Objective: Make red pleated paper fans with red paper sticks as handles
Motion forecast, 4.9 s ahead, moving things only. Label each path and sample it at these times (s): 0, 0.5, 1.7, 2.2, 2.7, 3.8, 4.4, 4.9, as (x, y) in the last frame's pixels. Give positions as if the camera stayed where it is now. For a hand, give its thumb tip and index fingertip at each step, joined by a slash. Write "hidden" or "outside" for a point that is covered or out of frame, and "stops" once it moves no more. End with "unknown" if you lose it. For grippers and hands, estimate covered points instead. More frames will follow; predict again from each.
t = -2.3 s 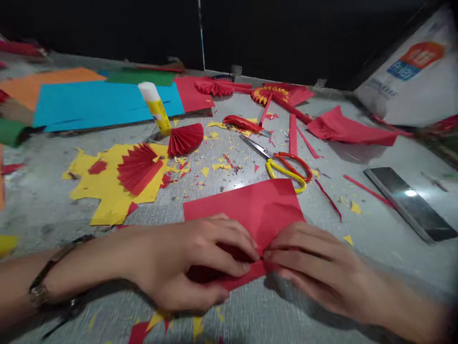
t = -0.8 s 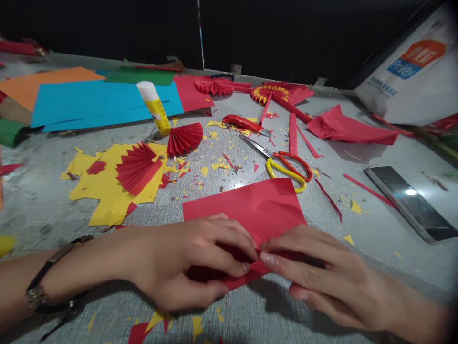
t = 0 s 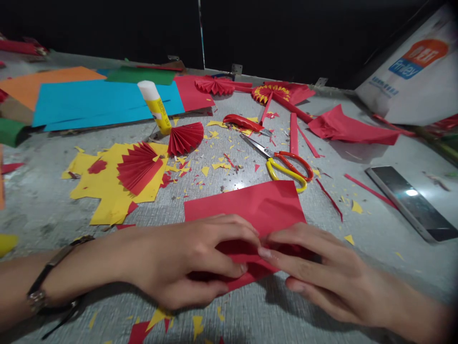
left hand: (231, 291)/(256, 296) (220, 288)/(253, 308) (229, 314)/(244, 317) (223, 308)/(244, 317) (223, 309)/(243, 320) (228, 315)/(249, 320) (225, 319)/(251, 326) (210, 307)/(252, 324)
right hand: (293, 279)/(263, 259) (288, 277)/(262, 258) (280, 324)/(267, 293) (298, 253)/(312, 278) unknown

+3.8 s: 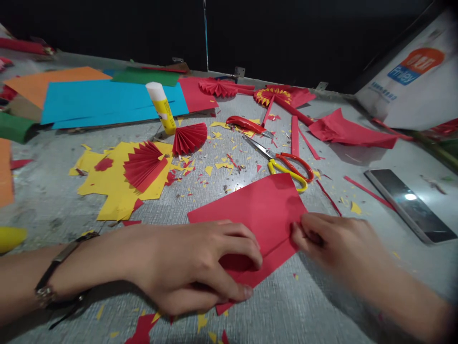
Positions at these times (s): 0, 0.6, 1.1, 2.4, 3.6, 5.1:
red paper sheet: (254, 231) (255, 231) (254, 231) (254, 232) (259, 234) (264, 239)
left hand: (231, 307)/(250, 314) (228, 311)/(253, 319) (213, 300)/(254, 316) outside/(259, 301) (238, 323)/(265, 302) (243, 292)/(254, 289)
right hand: (294, 227)/(312, 246) (324, 222)/(346, 244) (334, 216)/(352, 234) (306, 264)/(281, 257) (310, 265)/(281, 263) (302, 276)/(281, 279)

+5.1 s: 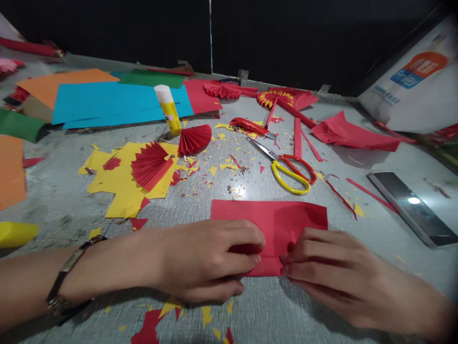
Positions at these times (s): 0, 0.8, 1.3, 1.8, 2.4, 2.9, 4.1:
left hand: (248, 290)/(258, 287) (247, 275)/(250, 277) (243, 268)/(249, 276) (244, 268)/(253, 275) (242, 285)/(242, 282) (236, 273)/(236, 292) (217, 283)/(214, 312)
right hand: (306, 275)/(285, 278) (296, 301)/(276, 279) (300, 327)/(281, 283) unknown

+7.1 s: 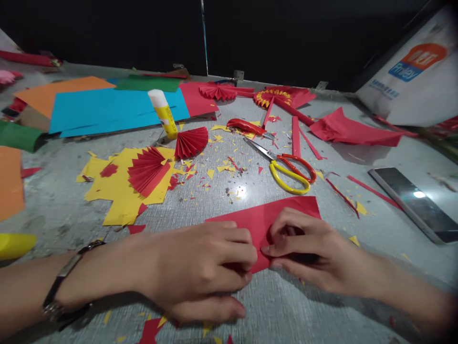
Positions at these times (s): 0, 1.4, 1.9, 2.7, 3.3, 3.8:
right hand: (276, 265)/(270, 265) (276, 281)/(258, 267) (268, 320)/(246, 280) (296, 293)/(273, 266) (335, 276)/(316, 244) (342, 277)/(328, 246)

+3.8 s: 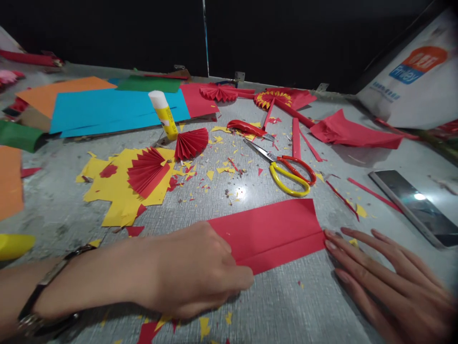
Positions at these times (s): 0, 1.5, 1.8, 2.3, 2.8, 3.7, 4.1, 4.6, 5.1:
left hand: (227, 292)/(218, 305) (234, 286)/(232, 303) (235, 287)/(233, 301) (233, 290)/(236, 290) (236, 266)/(257, 269) (236, 283)/(245, 273) (225, 295)/(259, 297) (235, 276)/(261, 293) (246, 328)/(256, 300)
right hand: (343, 280)/(328, 249) (282, 270)/(273, 259) (268, 271)/(254, 231) (274, 274)/(266, 268) (303, 265)/(271, 253) (288, 256)/(270, 257) (291, 268)/(270, 264) (299, 270)/(269, 278) (284, 281)/(269, 282)

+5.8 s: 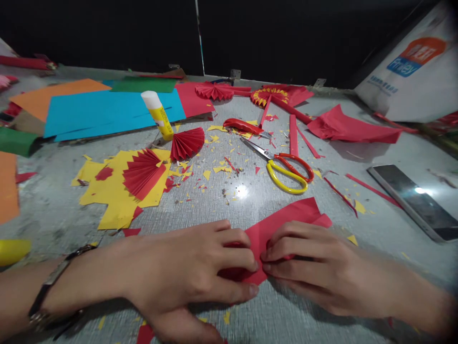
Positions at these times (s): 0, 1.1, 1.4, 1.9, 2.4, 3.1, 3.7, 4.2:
red paper sheet: (259, 248) (258, 248) (258, 248) (258, 248) (258, 248) (260, 248) (258, 253) (258, 259)
left hand: outside/(262, 302) outside/(217, 327) (227, 342)/(226, 321) (225, 332)/(223, 324) (220, 330)/(222, 322) (224, 332)/(222, 324) outside/(229, 324) (247, 316)/(264, 286)
right hand: (284, 281)/(270, 283) (280, 296)/(266, 282) (280, 297)/(267, 285) (279, 304)/(266, 285) (279, 312)/(263, 288) (290, 298)/(281, 282) (291, 264)/(272, 261) (288, 275)/(267, 273)

